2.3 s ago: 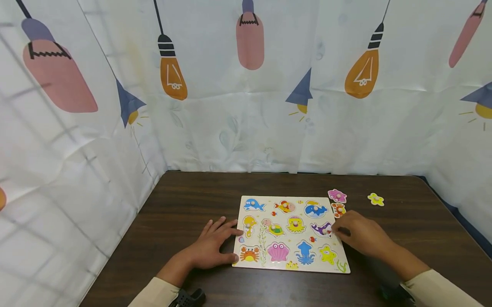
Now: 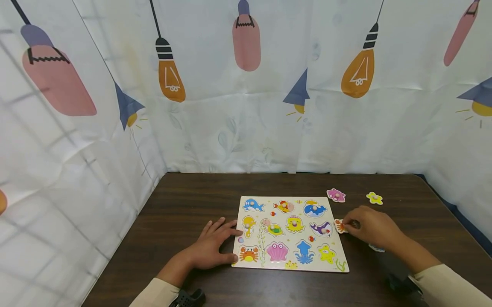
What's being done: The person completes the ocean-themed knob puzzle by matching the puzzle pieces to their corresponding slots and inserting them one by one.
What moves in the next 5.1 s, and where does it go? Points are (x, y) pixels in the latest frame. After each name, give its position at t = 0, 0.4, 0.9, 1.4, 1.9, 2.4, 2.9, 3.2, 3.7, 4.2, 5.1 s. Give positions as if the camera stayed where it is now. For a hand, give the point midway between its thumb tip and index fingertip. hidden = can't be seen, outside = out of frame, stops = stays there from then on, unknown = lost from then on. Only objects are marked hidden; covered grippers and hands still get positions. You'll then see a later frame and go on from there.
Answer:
orange crab puzzle piece: (341, 226) (330, 230) (315, 234) (303, 239) (293, 243) (282, 245) (271, 247) (264, 250) (255, 253) (247, 254) (246, 254)
right hand: (339, 231) (329, 236) (313, 241) (300, 245) (289, 249) (279, 251) (267, 254) (261, 256) (252, 258) (243, 258) (246, 260)

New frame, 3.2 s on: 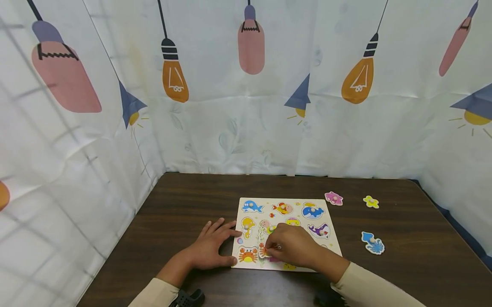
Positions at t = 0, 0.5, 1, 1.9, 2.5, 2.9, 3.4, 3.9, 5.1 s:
orange crab puzzle piece: (264, 251) (255, 253) (246, 255) stops
pink shell puzzle piece: (334, 198) (334, 198) (334, 198) (334, 198) (334, 198) (334, 198) (334, 198) (332, 198) (339, 208)
right hand: (260, 256) (252, 258) (243, 258) (246, 260) (270, 256) (291, 236) (312, 218) (324, 207) (336, 214)

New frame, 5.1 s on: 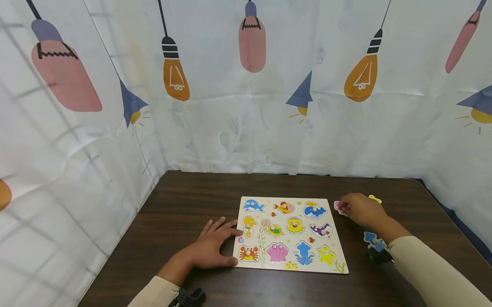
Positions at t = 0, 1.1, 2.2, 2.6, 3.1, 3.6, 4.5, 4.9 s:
pink shell puzzle piece: (341, 207) (344, 220) (332, 230) (323, 235) (312, 242) (302, 245) (288, 251) (281, 252)
right hand: (338, 213) (339, 226) (329, 234) (319, 241) (307, 247) (297, 251) (283, 255) (275, 257)

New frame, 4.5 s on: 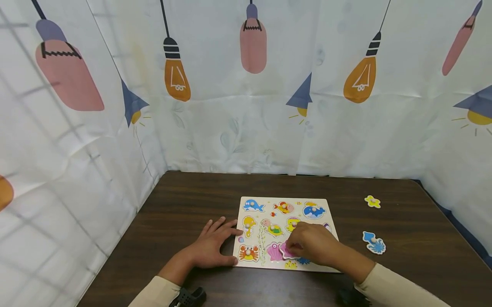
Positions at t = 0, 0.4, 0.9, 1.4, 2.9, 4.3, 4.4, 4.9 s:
pink shell puzzle piece: (288, 250) (281, 251) stops
blue squid puzzle piece: (374, 243) (374, 243) (374, 243) (374, 243) hidden (373, 243) (371, 243) (359, 242)
right hand: (282, 254) (275, 256) (269, 256) (267, 257) (326, 243) (367, 248) (366, 248) (354, 247)

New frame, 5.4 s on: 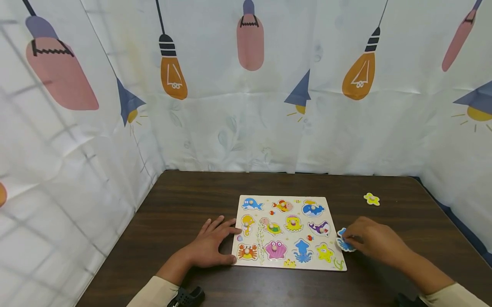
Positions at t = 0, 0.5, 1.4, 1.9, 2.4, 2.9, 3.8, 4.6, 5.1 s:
blue squid puzzle piece: (346, 240) (336, 243) (316, 248) (307, 251) (303, 251) stops
right hand: (340, 245) (330, 248) (310, 254) (301, 256) (295, 256) (295, 257) (323, 236) (350, 216) (361, 208)

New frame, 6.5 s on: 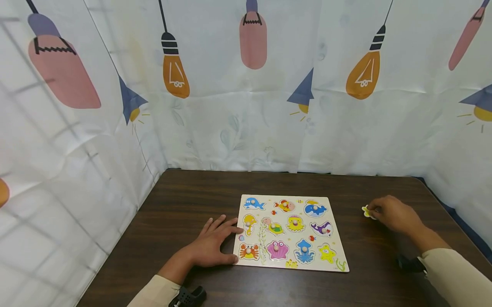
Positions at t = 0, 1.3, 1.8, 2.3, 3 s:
yellow starfish puzzle piece: (369, 211) (347, 232) (338, 242) (330, 250) (326, 253)
right hand: (365, 216) (343, 240) (335, 248) (325, 256) (320, 259)

